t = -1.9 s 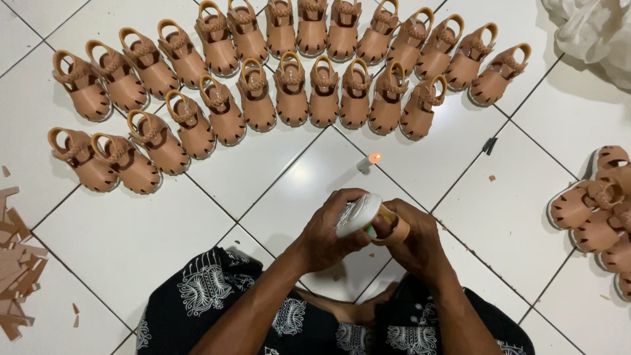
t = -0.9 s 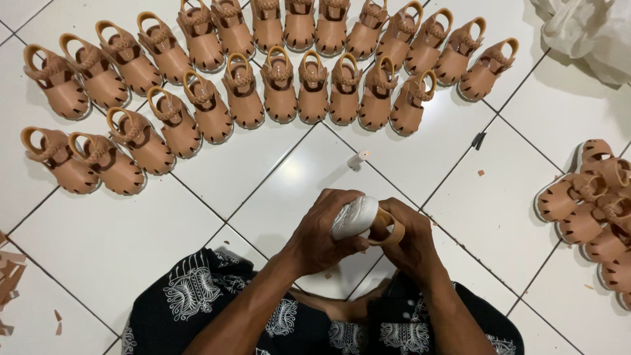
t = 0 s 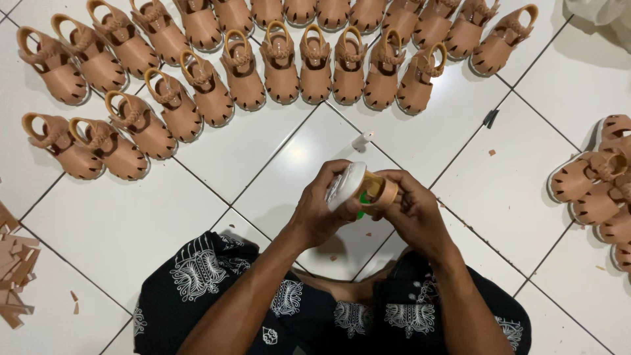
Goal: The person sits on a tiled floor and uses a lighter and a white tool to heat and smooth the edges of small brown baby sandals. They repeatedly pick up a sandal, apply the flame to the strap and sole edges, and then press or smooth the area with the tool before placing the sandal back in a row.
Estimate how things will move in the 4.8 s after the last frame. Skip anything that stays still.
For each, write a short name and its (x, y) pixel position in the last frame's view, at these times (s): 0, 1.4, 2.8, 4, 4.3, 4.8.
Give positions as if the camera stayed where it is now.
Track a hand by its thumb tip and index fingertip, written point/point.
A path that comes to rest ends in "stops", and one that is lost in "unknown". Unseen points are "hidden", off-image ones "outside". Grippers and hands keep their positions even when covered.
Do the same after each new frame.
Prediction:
brown baby sandal with white sole: (359, 190) (336, 195) (416, 191) stops
brown baby sandal with white sole: (419, 82) (419, 82) (420, 81) (465, 175) (454, 170) (454, 153)
left hand: (357, 206)/(352, 172) (303, 159)/(355, 170) (313, 157)/(315, 127) (333, 121)/(346, 97) (335, 122)/(348, 98) (338, 122)/(350, 97)
right hand: (375, 201)/(373, 183) (366, 210)/(379, 175) (397, 94)/(431, 76) (536, 147)/(475, 139) (486, 147)/(443, 141) (489, 155)/(452, 135)

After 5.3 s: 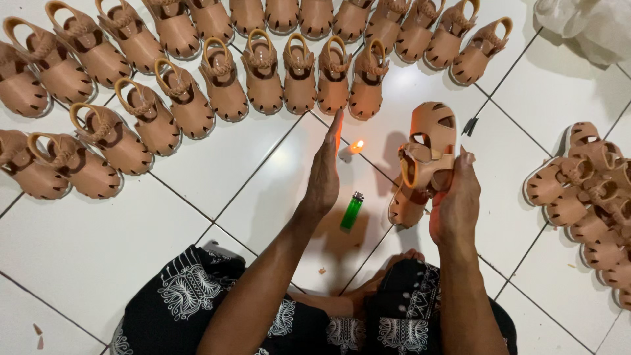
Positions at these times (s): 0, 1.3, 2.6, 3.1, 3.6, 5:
brown baby sandal with white sole: (430, 150) (432, 115) (398, 102) (395, 106) (396, 102) (399, 101)
right hand: (471, 154)/(452, 139) (463, 123)/(444, 115) (416, 118)/(423, 97) (419, 119)/(419, 100) (418, 114)/(411, 104) (412, 117)/(425, 96)

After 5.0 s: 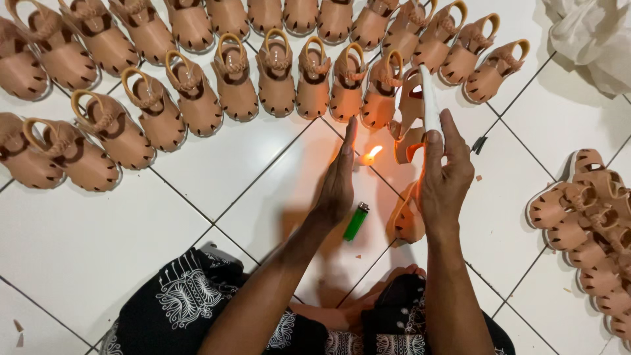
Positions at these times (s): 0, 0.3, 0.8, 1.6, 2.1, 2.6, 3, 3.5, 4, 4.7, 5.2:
brown baby sandal with white sole: (415, 115) (401, 104) (403, 112) (403, 160) (433, 175) (420, 151) (408, 151) (407, 146) (402, 142) (394, 148) (393, 152)
left hand: (345, 152)/(349, 122) (344, 147)/(351, 118) (344, 149)/(351, 117) (387, 195)/(392, 134) (398, 224)/(401, 199) (338, 153)/(344, 124) (344, 153)/(350, 124) (342, 153)/(351, 126) (341, 154)/(353, 128) stops
right hand: (431, 134)/(444, 113) (419, 129)/(430, 109) (416, 133)/(429, 110) (450, 150)/(430, 162) (467, 184)/(432, 170) (462, 153)/(430, 169) (454, 157)/(420, 161) (452, 145)/(420, 160) (448, 149)/(421, 142) (439, 152)/(420, 145) (434, 158)/(419, 148)

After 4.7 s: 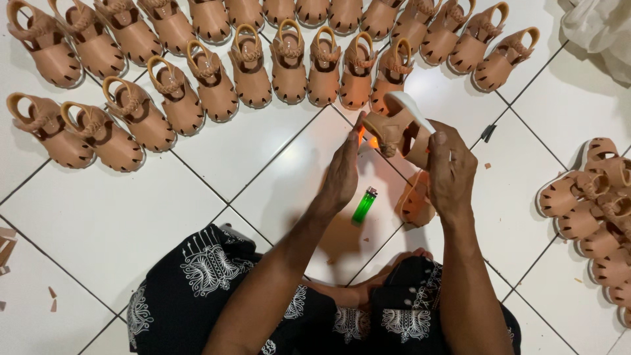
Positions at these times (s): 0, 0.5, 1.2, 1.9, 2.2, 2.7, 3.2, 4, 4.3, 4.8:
brown baby sandal with white sole: (400, 129) (400, 133) (405, 188) (367, 194) (377, 194) (379, 205) (364, 238) (369, 205) (372, 205) (371, 215)
left hand: (350, 135)/(362, 115) (349, 137)/(360, 117) (387, 193)/(387, 155) (351, 181)/(357, 167) (360, 184)/(368, 169) (364, 192)/(373, 184) (364, 237)/(370, 233) (368, 235)/(360, 188) (369, 227)/(357, 187) (368, 241)/(364, 181)
right hand: (444, 131)/(427, 127) (439, 137)/(425, 130) (399, 216)/(417, 183) (405, 194)/(399, 180) (385, 192)/(376, 171) (392, 203)/(386, 198) (398, 225)/(389, 213) (381, 218)/(376, 217) (369, 226)/(375, 220) (379, 220)/(384, 222)

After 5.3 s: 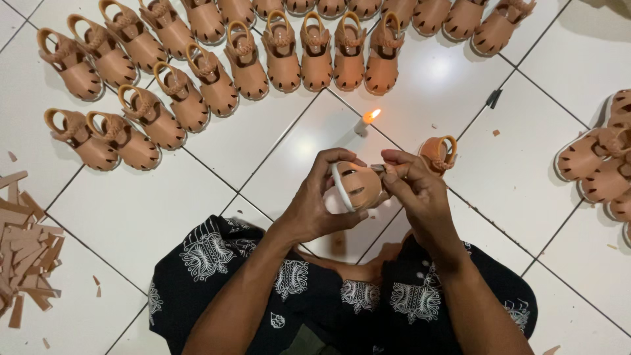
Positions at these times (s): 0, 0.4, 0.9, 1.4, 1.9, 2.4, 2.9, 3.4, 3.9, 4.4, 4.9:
brown baby sandal with white sole: (436, 157) (436, 157) (436, 157) (436, 157) (432, 165) (427, 196) (428, 221) (409, 214) (602, 97) stops
brown baby sandal with white sole: (358, 186) (375, 193) (364, 175) (367, 176) (350, 184) (352, 218) (346, 240) (361, 209) (556, 137) (561, 132) (561, 132)
brown baby sandal with white sole: (464, 16) (464, 16) (464, 16) (464, 16) (464, 16) (464, 16) (464, 16) (464, 16) (464, 16) (468, 9) (427, 150)
brown baby sandal with white sole: (501, 25) (501, 25) (501, 25) (501, 25) (501, 25) (501, 25) (501, 25) (501, 25) (501, 25) (497, 25) (463, 154)
left hand: (366, 221)/(353, 159) (370, 242)/(359, 160) (366, 196)/(363, 162) (366, 193)/(351, 153) (322, 156)/(360, 164) (345, 164)/(379, 175) (353, 183)/(376, 204) (329, 149)/(375, 182) (315, 144)/(343, 167) (315, 161)/(344, 178) (362, 164)/(377, 165)
right hand: (391, 178)/(382, 187) (403, 186)/(395, 187) (382, 183)/(378, 185) (377, 180)/(371, 170) (405, 174)/(437, 175) (449, 222)/(435, 171) (399, 274)/(384, 250) (404, 230)/(411, 217) (567, 113)/(588, 107) (483, 23)/outside (458, 155)/(461, 146)

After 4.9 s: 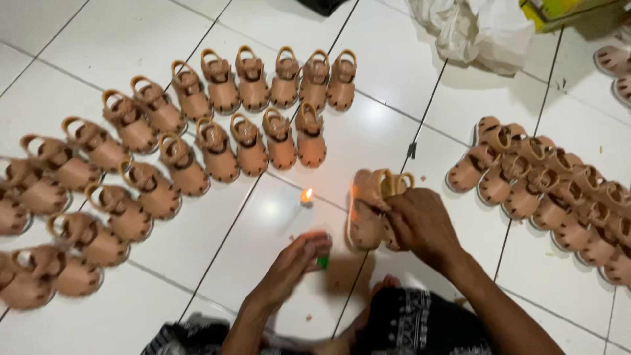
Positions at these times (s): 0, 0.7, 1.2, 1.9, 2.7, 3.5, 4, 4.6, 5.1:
brown baby sandal with white sole: (367, 210) (222, 265) stops
brown baby sandal with white sole: (396, 210) (320, 282) (350, 279) (356, 185) (336, 178) (330, 181) (323, 183) (330, 186) (319, 190)
left hand: (308, 242)/(325, 235) (275, 244)/(296, 234) (313, 249)/(335, 249) (281, 197)/(281, 171) (284, 201)/(286, 171) stops
right hand: (391, 214)/(391, 205) (324, 294)/(328, 259) (381, 278)/(354, 263) (382, 185)/(372, 169) (357, 179)/(354, 162) (347, 180)/(348, 166) (337, 185)/(341, 168) (342, 188)/(345, 170) (335, 194)/(339, 176)

